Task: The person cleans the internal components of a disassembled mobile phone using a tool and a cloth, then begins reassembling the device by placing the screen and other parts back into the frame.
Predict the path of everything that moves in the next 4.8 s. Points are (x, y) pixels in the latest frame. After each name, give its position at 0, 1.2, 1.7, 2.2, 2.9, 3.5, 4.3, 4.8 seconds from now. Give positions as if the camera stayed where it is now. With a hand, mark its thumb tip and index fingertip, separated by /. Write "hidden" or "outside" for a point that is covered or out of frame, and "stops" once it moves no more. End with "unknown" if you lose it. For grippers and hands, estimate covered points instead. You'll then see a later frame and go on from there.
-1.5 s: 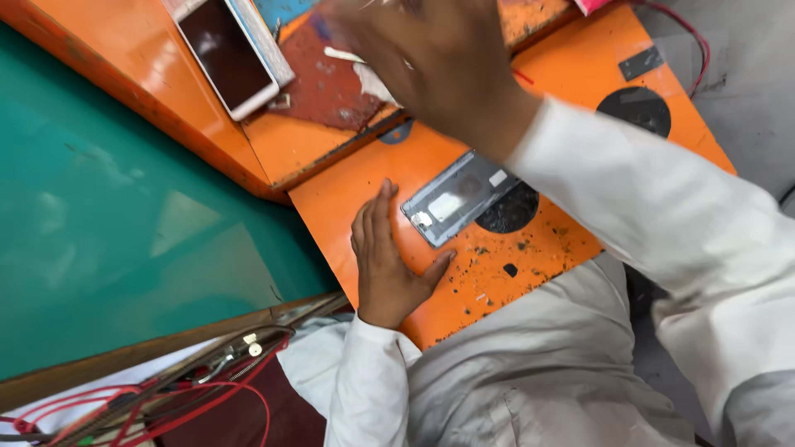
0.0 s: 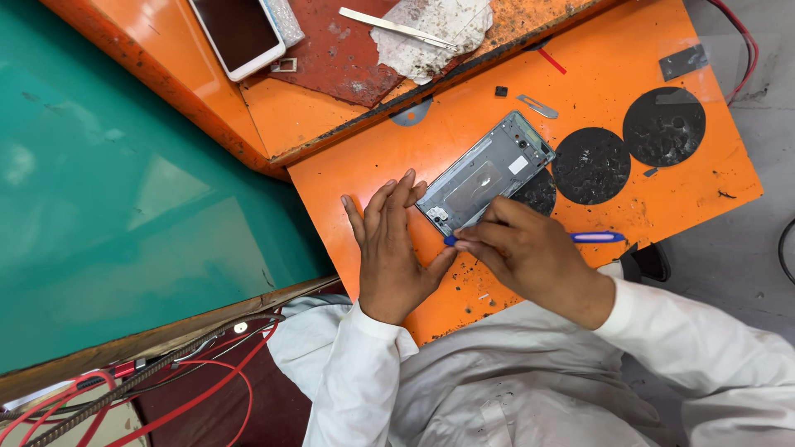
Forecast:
grey phone frame: (484, 174) (471, 179) (485, 181) (457, 207) (457, 209) (459, 195) (453, 113) (453, 113)
blue and pink toothbrush: (574, 237) (626, 128) (654, 92) (514, 104) (493, 112) (529, 99) (562, 54) (592, 13)
left hand: (457, 250)/(406, 173) (453, 244)/(414, 179) (454, 246)/(433, 178) (454, 244)/(410, 172) (451, 241)/(409, 172) (449, 240)/(412, 174) (450, 321)/(408, 257) (428, 336)/(404, 315)
right hand: (461, 249)/(460, 234) (532, 201)/(533, 189) (525, 134)/(531, 119) (445, 193)/(445, 179) (432, 204)/(427, 193) (446, 188)/(443, 176) unknown

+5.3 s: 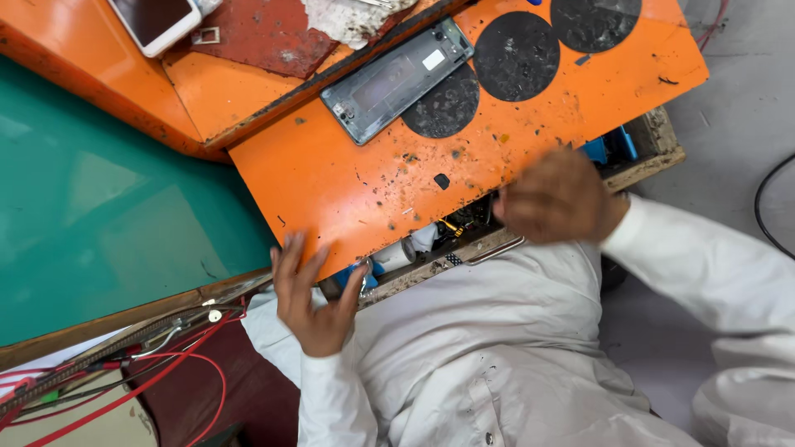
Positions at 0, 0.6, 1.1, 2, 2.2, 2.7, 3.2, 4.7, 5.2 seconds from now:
grey phone frame: (396, 81) (396, 81) (396, 81) (396, 81) (396, 81) (396, 81) (396, 81) (367, 82) (369, 92)
white tape roll: (393, 257) (388, 255) (429, 283) (442, 277) (482, 228) (439, 234) (401, 239) stops
small piece of white tape: hidden hidden hidden (408, 304) (338, 311) (386, 242) (439, 174) (332, 108) (332, 108)
left hand: (365, 271)/(328, 254) (364, 318)/(348, 320) (417, 303)/(420, 294) (410, 305)/(402, 310) (336, 312)/(330, 314) (362, 255)/(371, 245) (378, 137)/(311, 81) (370, 143)/(307, 99) (355, 181)/(309, 131)
right hand: (489, 216)/(496, 212) (393, 262)/(404, 246) (451, 318)/(438, 318) (427, 307)/(426, 265) (472, 253)/(458, 224) (420, 278)/(419, 219) (457, 177)/(456, 164) (371, 124)/(368, 97) (392, 168)/(390, 140)

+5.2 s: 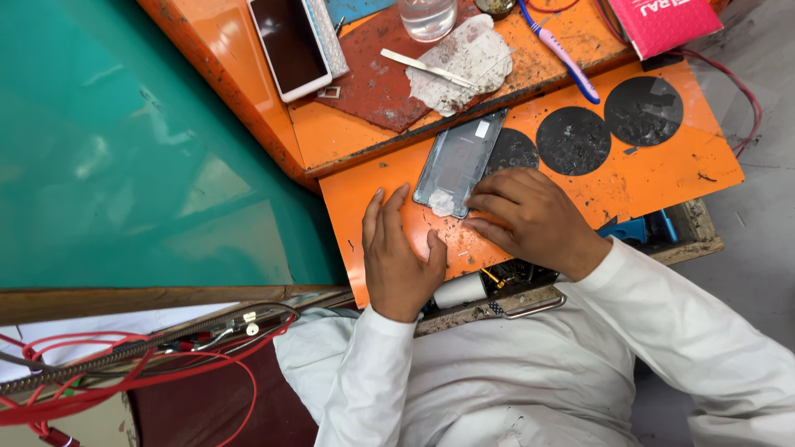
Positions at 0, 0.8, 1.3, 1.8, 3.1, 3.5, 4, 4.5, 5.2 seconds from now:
grey phone frame: (460, 163) (460, 161) (458, 162) (465, 161) (455, 198) (455, 195) (457, 195) (455, 198) (463, 191)
small piece of white tape: (441, 201) (437, 199) (475, 198) (489, 217) (425, 226) (410, 224) (411, 226) (446, 215) (413, 218)
left hand: (431, 233)/(403, 186) (436, 224)/(421, 196) (435, 224)/(419, 195) (481, 213)/(417, 166) (407, 252)/(414, 241) (403, 248)/(414, 240) (405, 248)/(413, 239) (406, 249)/(415, 238) (407, 237)/(418, 232)
right hand: (467, 228)/(470, 204) (449, 205)/(452, 197) (499, 191)/(484, 195) (514, 210)/(502, 216) (438, 236)/(441, 228) (421, 238)/(422, 227) (432, 247)/(417, 226) (463, 219)/(454, 214) (431, 243)/(418, 224)

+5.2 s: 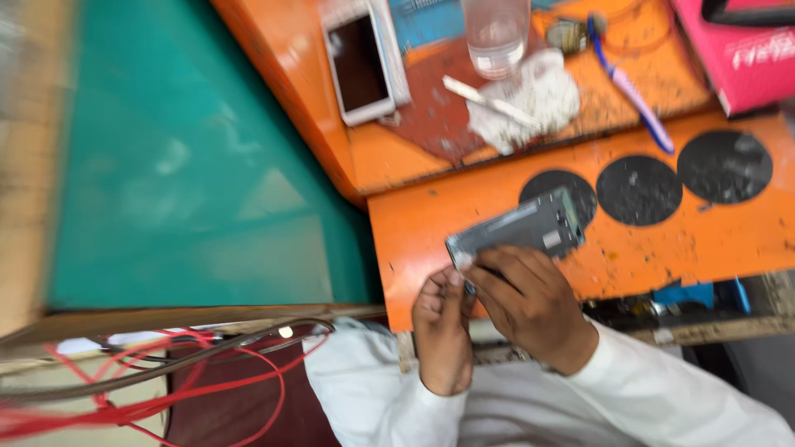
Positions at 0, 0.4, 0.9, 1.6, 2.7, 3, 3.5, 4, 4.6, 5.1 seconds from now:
small piece of white tape: (463, 260) (465, 258) (480, 260) (466, 261) (477, 254) (463, 261) (467, 258) (493, 247) (495, 248) (486, 255)
left hand: (452, 274)/(463, 270) (451, 266)/(464, 261) (450, 257)/(462, 251) (449, 263)/(462, 259) (447, 265)/(460, 258) (448, 265)/(461, 258) (446, 268)/(459, 263) (448, 271)/(461, 265) (449, 275)/(461, 268) (449, 278)/(462, 267)
right hand: (479, 287)/(468, 267) (479, 269)/(480, 258) (487, 261)/(480, 249) (483, 281)/(475, 265) (491, 265)/(490, 254) (480, 277)/(476, 264) (489, 271)/(483, 257) (496, 264)/(492, 247) (506, 260)/(502, 249) (496, 269)/(491, 257)

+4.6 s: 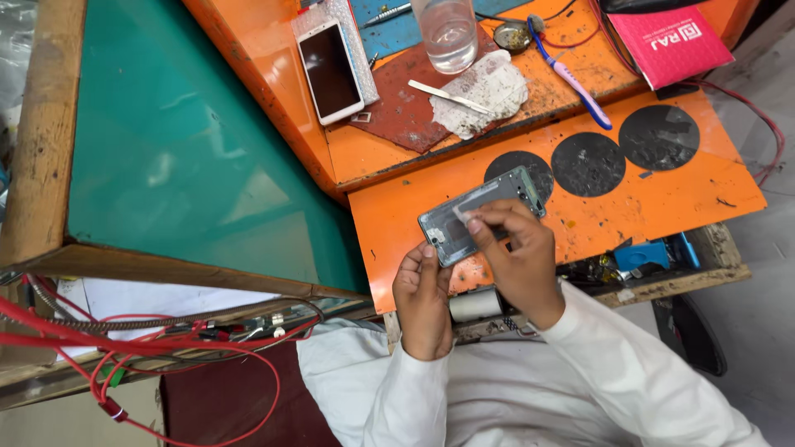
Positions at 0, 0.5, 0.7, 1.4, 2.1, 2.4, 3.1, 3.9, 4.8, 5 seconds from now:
grey phone frame: (481, 212) (480, 214) (482, 212) (482, 209) (485, 211) (483, 215) (481, 218) (468, 220) (488, 228) (484, 227)
small piece of white tape: (462, 216) (453, 221) (434, 238) (446, 229) (439, 239) (470, 227) hidden hidden hidden hidden
left hand: (427, 250)/(438, 244) (426, 252)/(438, 243) (426, 252)/(438, 245) (427, 253)/(438, 243) (429, 253)/(439, 243) (427, 253)/(437, 243) (438, 260)/(430, 235) (429, 263)/(413, 234) (436, 265)/(426, 237) (435, 266)/(426, 238)
right hand: (473, 225)/(469, 217) (463, 232)/(458, 222) (453, 259)/(441, 241) (463, 233)/(458, 223) (463, 246)/(456, 236) (487, 227)/(477, 222) (543, 316)/(517, 280) (560, 226)/(563, 185) (547, 244)/(546, 225) (548, 242)/(549, 229)

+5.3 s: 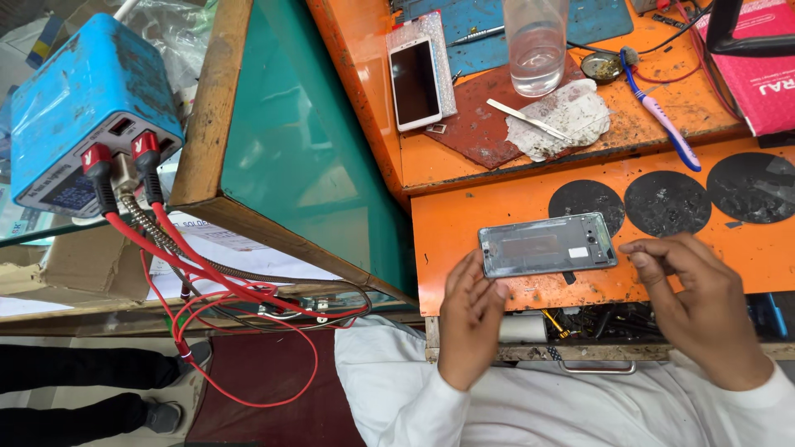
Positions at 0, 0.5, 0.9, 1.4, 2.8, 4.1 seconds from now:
white smartphone on flat packets: (415, 82) (415, 82) (415, 82) (415, 82) (417, 38) (415, 69)
left hand: (502, 286)/(481, 249) (109, 301)/(80, 290) (148, 232)/(121, 251) (386, 370)/(386, 366) (438, 82)/(429, 46) (440, 109)/(443, 72)
right hand: (635, 259)/(630, 247) (627, 254)/(658, 216) (623, 252)/(636, 229) (636, 283)/(625, 273) (452, 43)/(446, 48) (496, 32)/outside

